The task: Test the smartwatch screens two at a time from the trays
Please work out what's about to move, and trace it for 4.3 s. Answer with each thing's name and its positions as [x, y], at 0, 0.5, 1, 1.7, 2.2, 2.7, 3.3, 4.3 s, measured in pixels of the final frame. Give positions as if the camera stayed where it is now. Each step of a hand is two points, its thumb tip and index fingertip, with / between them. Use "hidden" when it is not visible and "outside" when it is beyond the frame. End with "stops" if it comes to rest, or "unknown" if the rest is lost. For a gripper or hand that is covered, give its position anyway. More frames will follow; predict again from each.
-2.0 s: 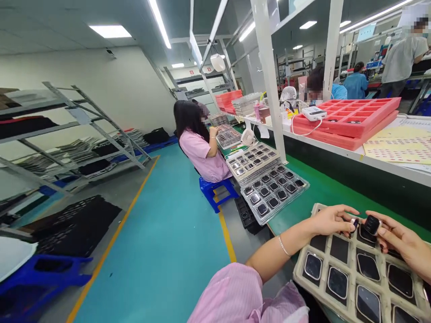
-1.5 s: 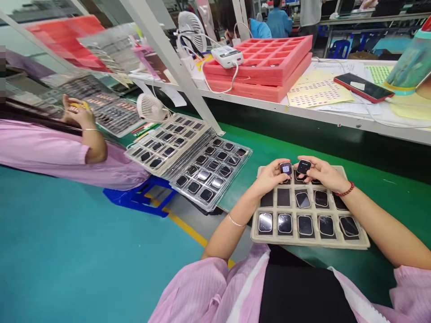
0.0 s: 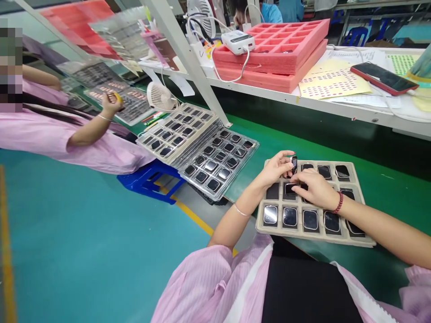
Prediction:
square black-screen smartwatch: [294, 164] [294, 165] [289, 165] [272, 191] stops
square black-screen smartwatch: [309, 195] [309, 195] [309, 195] [309, 195] [321, 181] [302, 162] stops
square black-screen smartwatch: [327, 196] [327, 196] [327, 196] [327, 196] [337, 164] [323, 162] [320, 164] [324, 167]
left hand: [296, 164]/[294, 155] [296, 165]/[295, 156] [295, 168]/[294, 155] [276, 188]/[277, 180] [320, 189]/[323, 184] [304, 169]/[309, 152] [310, 163]/[308, 157] [305, 169]/[310, 159]
right hand: [292, 187]/[290, 186] [293, 191]/[296, 195] [298, 187]/[299, 194] [328, 194]/[330, 192] [330, 168]/[331, 164] [318, 168]/[318, 157] [323, 167]/[318, 157] [320, 170]/[315, 162]

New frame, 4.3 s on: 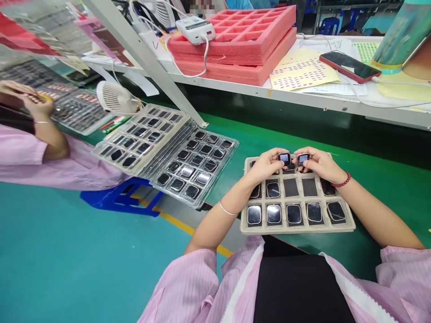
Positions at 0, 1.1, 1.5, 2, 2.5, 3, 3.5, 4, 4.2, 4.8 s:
right hand: [298, 163]/[294, 156] [296, 163]/[295, 159] [300, 156]/[297, 158] [299, 165]/[297, 157] [298, 165]/[293, 158] [302, 155]/[297, 157] [300, 160]/[296, 156] [298, 162]/[295, 159] [298, 161]/[295, 159] [300, 166]/[293, 154]

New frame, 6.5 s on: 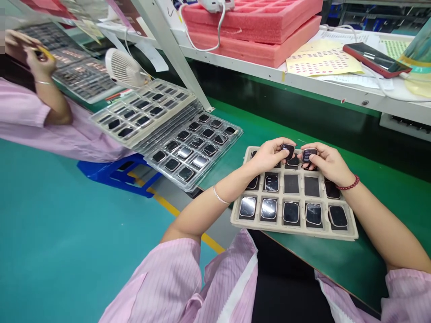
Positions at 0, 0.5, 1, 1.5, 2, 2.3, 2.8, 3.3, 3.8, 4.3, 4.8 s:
left hand: [291, 153]/[295, 147] [291, 153]/[294, 147] [289, 154]/[295, 145] [289, 158]/[294, 147] [290, 156]/[294, 147] [289, 157]/[294, 145] stops

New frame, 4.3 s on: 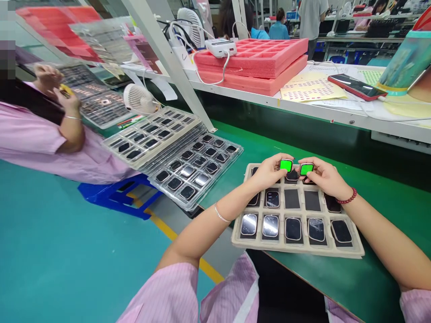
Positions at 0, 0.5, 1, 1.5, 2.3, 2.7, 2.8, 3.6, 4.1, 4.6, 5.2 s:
left hand: [287, 173]/[293, 161] [286, 174]/[293, 160] [290, 173]/[293, 161] [294, 166]/[291, 168] [292, 176]/[295, 167] [289, 177]/[296, 163] [289, 176]/[296, 164] [289, 168]/[296, 164] [287, 178]/[297, 165] stops
right hand: [304, 174]/[298, 164] [305, 176]/[299, 164] [306, 177]/[297, 165] [304, 170]/[297, 169] [305, 179]/[299, 167] [304, 179]/[300, 167] [304, 178]/[299, 168] [305, 173]/[305, 170] [309, 176]/[303, 164] [307, 176]/[302, 161] [307, 177]/[300, 160]

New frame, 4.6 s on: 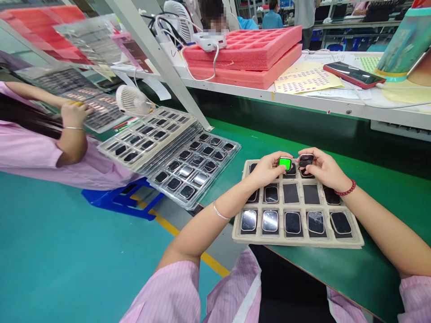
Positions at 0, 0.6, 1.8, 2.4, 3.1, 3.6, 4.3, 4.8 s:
square black-screen smartwatch: [285, 163] [284, 160] [284, 158] [286, 162] [287, 163] [285, 165] [283, 160] [253, 260]
left hand: [287, 169]/[293, 159] [284, 171]/[289, 151] [289, 169]/[290, 148] [288, 168]/[294, 155] [291, 168]/[294, 157] [291, 166]/[294, 163] [282, 172]/[290, 153] unknown
right hand: [305, 170]/[299, 156] [305, 171]/[298, 154] [302, 170]/[300, 155] [302, 170]/[298, 163] [301, 168]/[297, 159] [302, 167]/[295, 163] [302, 171]/[299, 161] [316, 156]/[303, 149]

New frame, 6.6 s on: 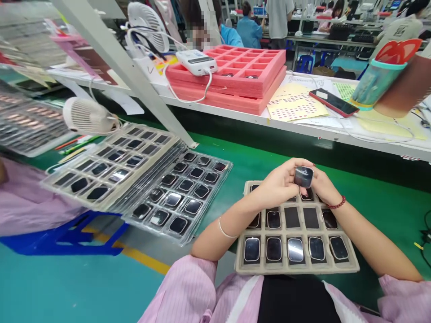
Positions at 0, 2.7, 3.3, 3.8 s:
square black-screen smartwatch: [303, 177] [316, 238] [290, 153] [300, 161]
square black-screen smartwatch: hidden [300, 179] [302, 165] hidden
left hand: [301, 196]/[313, 170] [296, 260]/[349, 250] [288, 168]/[294, 147] [284, 160]/[314, 164]

